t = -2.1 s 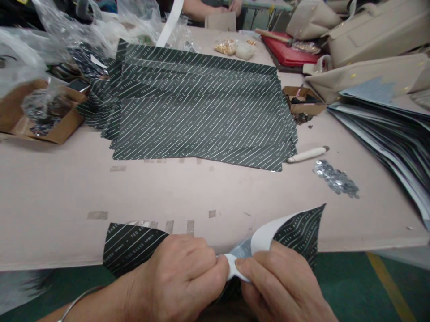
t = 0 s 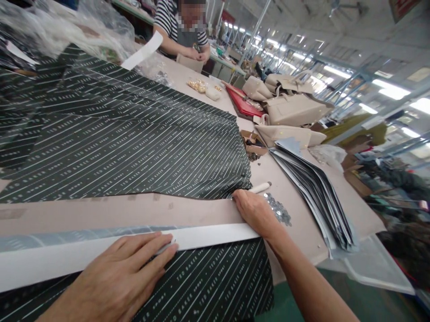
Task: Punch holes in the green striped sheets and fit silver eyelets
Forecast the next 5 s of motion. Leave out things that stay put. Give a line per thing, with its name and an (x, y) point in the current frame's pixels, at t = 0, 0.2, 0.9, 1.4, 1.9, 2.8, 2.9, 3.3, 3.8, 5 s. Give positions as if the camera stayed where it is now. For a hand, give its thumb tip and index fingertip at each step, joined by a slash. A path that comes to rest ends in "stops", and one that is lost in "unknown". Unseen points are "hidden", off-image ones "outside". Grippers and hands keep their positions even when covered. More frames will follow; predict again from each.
green striped sheet: (175, 279) (173, 283) (176, 283) (178, 279) (141, 297) (138, 299) (140, 298) (146, 295) (153, 299) (136, 299)
white-handled punch tool: (259, 188) (259, 188) (259, 188) (259, 188) (259, 188) (259, 188) (259, 188) (259, 188) (255, 190) (209, 233)
small silver eyelet washer: hidden hidden hidden hidden (214, 219) (170, 240) (171, 239) (172, 240) (174, 242) (171, 245)
left hand: (165, 271)/(179, 252) (160, 269)/(179, 251) (155, 265)/(177, 250) (160, 267)/(179, 252) (158, 266)/(176, 252) (159, 270)/(175, 250) (159, 269)/(176, 249) (160, 270)/(177, 247) (159, 267)/(179, 251) (159, 271)/(173, 253)
right hand: (238, 197)/(234, 200) (239, 196)/(233, 199) (243, 197)/(230, 192) (240, 195)/(239, 199) (215, 216)/(217, 226) (173, 241)/(175, 237) (174, 239)/(175, 236) (220, 189)/(219, 189) (254, 193)/(251, 190) (238, 197)/(227, 213)

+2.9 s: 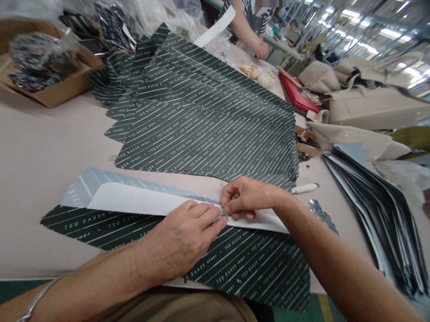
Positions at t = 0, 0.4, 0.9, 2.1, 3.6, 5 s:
green striped sheet: (205, 249) (212, 249) (219, 253) (201, 248) (202, 249) outside
white-handled punch tool: (305, 188) (305, 188) (302, 192) (255, 218) (255, 206) (299, 206)
left hand: (214, 233)/(227, 222) (217, 234)/(230, 221) (218, 231)/(231, 224) (215, 235)/(224, 225) (211, 234)/(211, 234) unknown
right hand: (225, 213)/(226, 211) (271, 180)/(268, 180) (301, 195)/(297, 190) (302, 192)/(289, 205) (265, 178)/(256, 211) outside

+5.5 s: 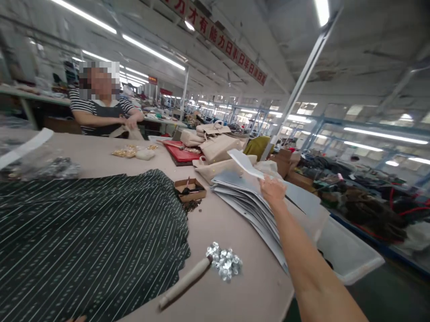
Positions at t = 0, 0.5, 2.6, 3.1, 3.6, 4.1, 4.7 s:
green striped sheet: (265, 183) (253, 198) stops
green striped sheet: (87, 255) (27, 314) outside hidden hidden hidden hidden
right hand: (260, 179)/(265, 178) (200, 211)/(201, 210) unknown

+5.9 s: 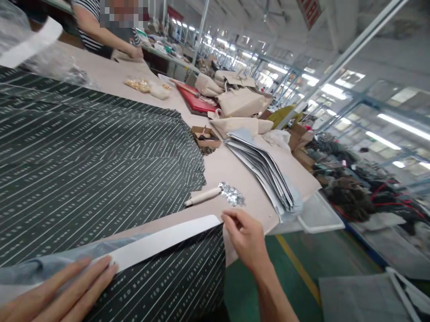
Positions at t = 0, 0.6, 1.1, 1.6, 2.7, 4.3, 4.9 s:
green striped sheet: (124, 286) (90, 310) outside outside outside outside outside
white-handled punch tool: (204, 197) (204, 197) (204, 197) (204, 197) (200, 195) (114, 271) (20, 266)
small silver eyelet washer: hidden (241, 204) (194, 219) (105, 267) (101, 271) (89, 278) (94, 276)
right hand: (223, 220)/(219, 218) (243, 207)/(240, 209) (196, 213)/(201, 228) (111, 263)/(117, 270) (197, 200)/(197, 195) (33, 292)/outside outside

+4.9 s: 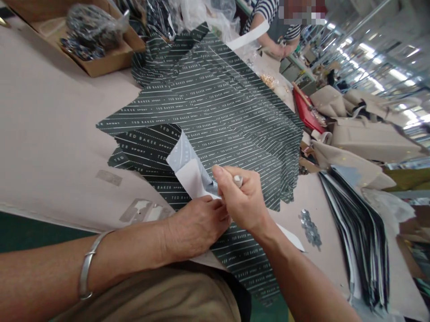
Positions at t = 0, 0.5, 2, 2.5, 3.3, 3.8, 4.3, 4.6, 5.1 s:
green striped sheet: (212, 228) (215, 232) outside outside (389, 223) stops
green striped sheet: (205, 148) (205, 148) (205, 148) (205, 148) (214, 162) (196, 157) (204, 193) (211, 233) (205, 239)
white-handled punch tool: (232, 183) (260, 203) (299, 202) stops
right hand: (215, 167)/(230, 198) (244, 174)/(254, 198) outside (407, 212)/(412, 215) (299, 177)/(292, 177) (294, 174)/(293, 174) (334, 182)/(326, 185) (293, 207)/(286, 204) (243, 209)/(239, 209)

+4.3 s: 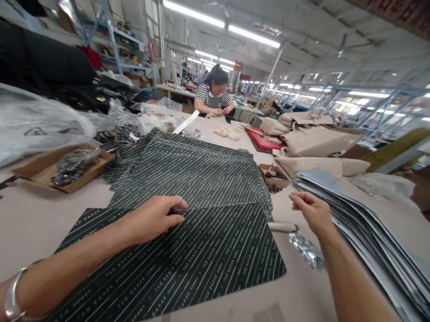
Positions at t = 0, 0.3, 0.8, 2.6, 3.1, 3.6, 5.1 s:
green striped sheet: (171, 259) (177, 307) (176, 312) (224, 281) hidden hidden (189, 303)
white-handled punch tool: (282, 227) (282, 227) (282, 227) (282, 227) (282, 227) (282, 227) (271, 220)
small silver eyelet washer: hidden hidden hidden hidden (298, 244) (293, 242) (208, 259)
left hand: (182, 218)/(183, 215) (196, 252)/(192, 249) (197, 265)/(200, 266) unknown
right hand: (289, 194)/(289, 199) (244, 241)/(244, 238) (209, 262)/(209, 263) (257, 253)/(253, 245) (303, 252)/(298, 254) (297, 242)/(296, 253) (270, 222)/(269, 220)

